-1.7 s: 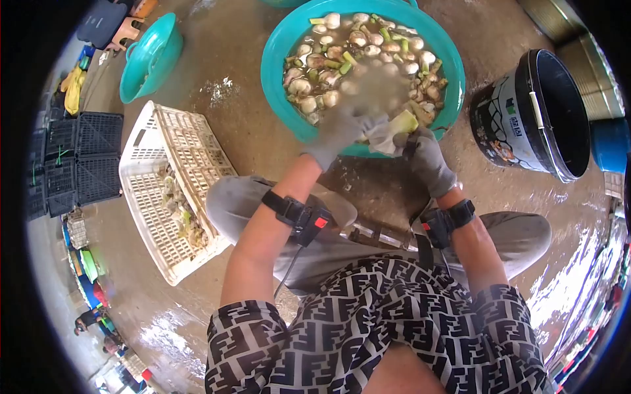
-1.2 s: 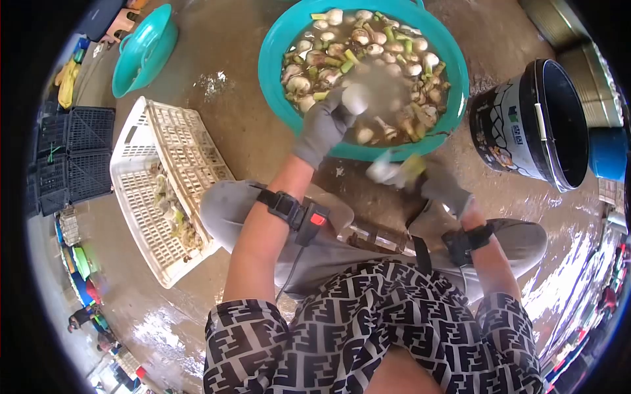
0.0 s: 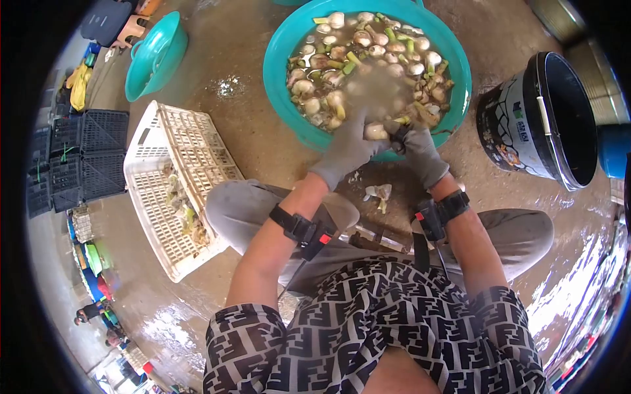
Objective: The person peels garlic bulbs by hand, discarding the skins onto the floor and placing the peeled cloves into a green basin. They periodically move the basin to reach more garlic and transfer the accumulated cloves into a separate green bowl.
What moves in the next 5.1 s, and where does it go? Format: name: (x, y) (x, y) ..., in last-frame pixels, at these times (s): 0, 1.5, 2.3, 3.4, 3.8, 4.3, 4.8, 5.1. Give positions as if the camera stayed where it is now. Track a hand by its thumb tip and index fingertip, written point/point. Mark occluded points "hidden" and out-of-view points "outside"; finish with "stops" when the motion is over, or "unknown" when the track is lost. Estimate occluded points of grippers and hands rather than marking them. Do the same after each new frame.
garlic bulb with short stalk: (376, 131) (369, 119) (380, 146) (342, 135) (354, 131) (352, 140) (358, 140) (356, 146)
small garlic bulb: hidden hidden hidden hidden (364, 111) (367, 122) (370, 115) (373, 120)
left hand: (383, 145)/(374, 108) (362, 113)/(358, 123) (375, 127)/(371, 133) (356, 119)/(353, 114) (370, 135)/(359, 112) (368, 123)/(369, 118) (376, 124)/(371, 111) (364, 115)/(371, 118)
right hand: (388, 127)/(389, 126) (400, 136)/(396, 134) (392, 139)/(388, 129) (391, 121)/(391, 116) (378, 137)/(372, 125) (382, 118)/(381, 127) (385, 115)/(380, 121) (385, 128)/(383, 119)

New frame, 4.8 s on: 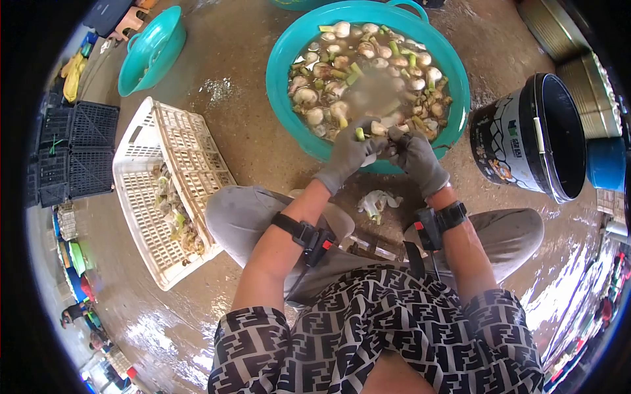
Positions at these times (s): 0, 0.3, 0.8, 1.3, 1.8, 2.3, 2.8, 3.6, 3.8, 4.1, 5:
garlic bulb with short stalk: (366, 153) (364, 159) (359, 155) (369, 147) (364, 157) (348, 145) (367, 160) (186, 77) (214, 95) (241, 85) hidden
small garlic bulb: (380, 129) (381, 134) (382, 131) (390, 141) (386, 146) (355, 118) (387, 143) (201, 39) (218, 75) (245, 74) hidden
left hand: (386, 138)/(380, 125) (374, 129)/(380, 131) (367, 132)/(368, 131) (377, 140)/(377, 130) (380, 144)/(383, 132) (341, 116)/(355, 116) (379, 150)/(381, 138) (192, 40)/(211, 28) (205, 66)/(218, 66) (241, 67)/(244, 72) (160, 46)/(153, 50)
right hand: (394, 129)/(389, 135) (392, 142)/(390, 133) (397, 146)/(393, 141) (392, 149)/(388, 144) (408, 172)/(411, 152) (421, 189)/(420, 171) (405, 165)/(404, 155) (400, 158)/(399, 144) (379, 126)/(379, 110) (348, 48)/(345, 34) (341, 37)/(347, 24)

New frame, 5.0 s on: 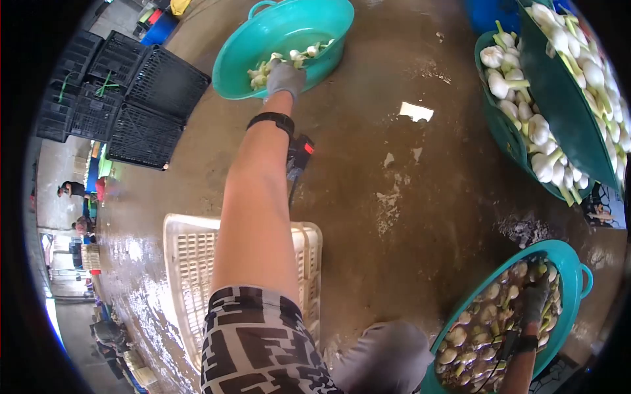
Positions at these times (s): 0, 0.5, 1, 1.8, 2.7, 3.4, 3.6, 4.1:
small green plastic basin: (282, 44) hidden hidden (413, 266) (413, 255) stops
left hand: (303, 71)/(287, 68) (379, 168)/(369, 150) (438, 334)/(437, 315) outside outside outside outside outside
right hand: (529, 284)/(543, 268) (522, 281)/(529, 268) (522, 288)/(527, 280) outside outside outside outside outside

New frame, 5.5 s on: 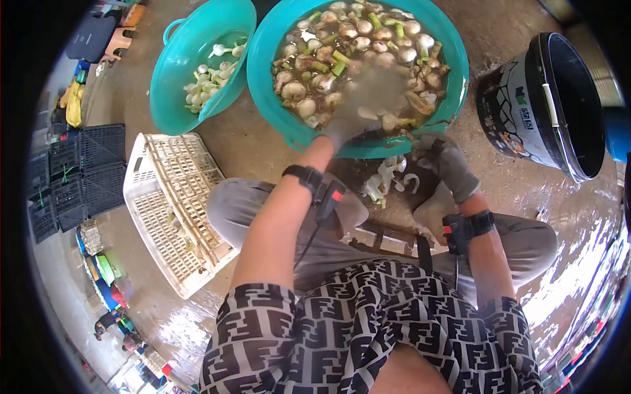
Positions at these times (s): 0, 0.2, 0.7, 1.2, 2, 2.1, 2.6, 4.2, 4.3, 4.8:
garlic bulb with green stalk: (369, 111) (376, 110) (388, 135) (396, 136) (384, 143) (371, 131) (358, 105) hidden hidden hidden
garlic bulb with green stalk: hidden hidden hidden hidden hidden hidden hidden hidden (396, 122) (399, 143)
left hand: (381, 128)/(369, 104) (390, 125)/(378, 96) (400, 155)/(387, 117) (373, 120)/(390, 125) (370, 130)/(375, 118) (360, 126)/(368, 115) (337, 109)/(343, 116) (394, 133)/(391, 116) (395, 137)/(389, 117) (406, 164)/(401, 123)
right hand: (429, 144)/(419, 135) (399, 137)/(390, 132) (406, 138)/(404, 135) (406, 147)/(406, 139) (437, 169)/(436, 156) (449, 171)/(449, 158) (418, 179)/(418, 163) (468, 146)/(462, 133) (431, 148)/(432, 139) (411, 147)/(408, 141)

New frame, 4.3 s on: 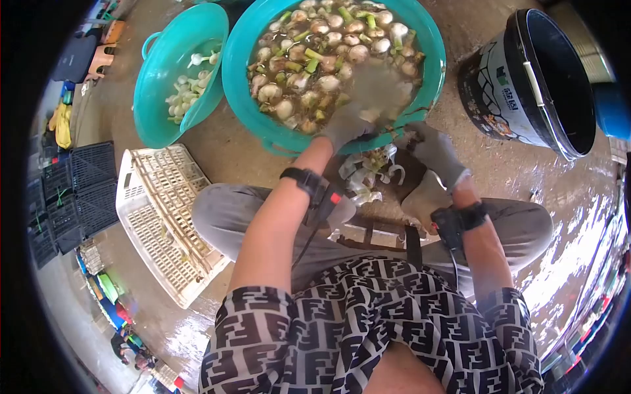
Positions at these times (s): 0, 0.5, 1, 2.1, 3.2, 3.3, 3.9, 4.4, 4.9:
garlic bulb with green stalk: (372, 114) (372, 135) (372, 131) (330, 103) (354, 120) (384, 140) hidden hidden hidden
left hand: (372, 130)/(365, 109) (382, 156)/(373, 114) (358, 121)/(369, 119) (314, 109)/(325, 118) (338, 120)/(344, 120) (357, 122)/(363, 122) (364, 126)/(340, 114) (384, 152)/(366, 108) (350, 115)/(376, 122)
right hand: (409, 137)/(411, 128) (385, 138)/(382, 132) (387, 145)/(386, 133) (444, 168)/(449, 153) (382, 164)/(385, 128) (384, 153)/(388, 121) (418, 112)/(410, 110) (390, 124)/(384, 130) (395, 142)/(394, 136)

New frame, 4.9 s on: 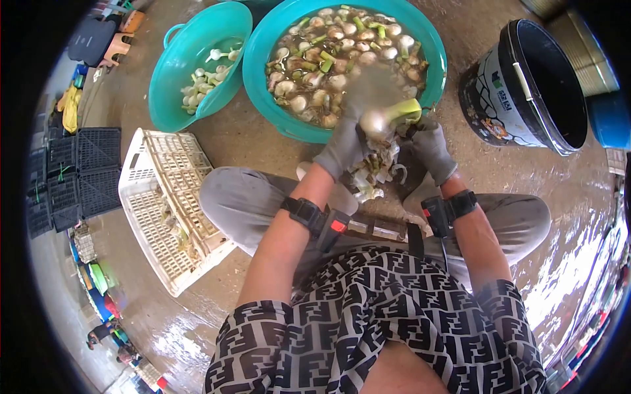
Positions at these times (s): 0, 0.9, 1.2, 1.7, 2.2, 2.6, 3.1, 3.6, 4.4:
left hand: (362, 99)/(384, 109) (380, 122)/(373, 122) (358, 110)/(362, 111) (354, 106)/(351, 106) (362, 114)/(364, 109) (371, 117)/(370, 111) (377, 126)/(376, 116) (368, 117)/(366, 106) (347, 112)/(354, 105)
right hand: (400, 128)/(400, 124) (409, 137)/(406, 131) (436, 145)/(438, 132) (403, 135)/(405, 120) (418, 139)/(421, 129) (394, 120)/(399, 104) (400, 122)/(404, 113) (409, 135)/(413, 125) (414, 150)/(416, 135)

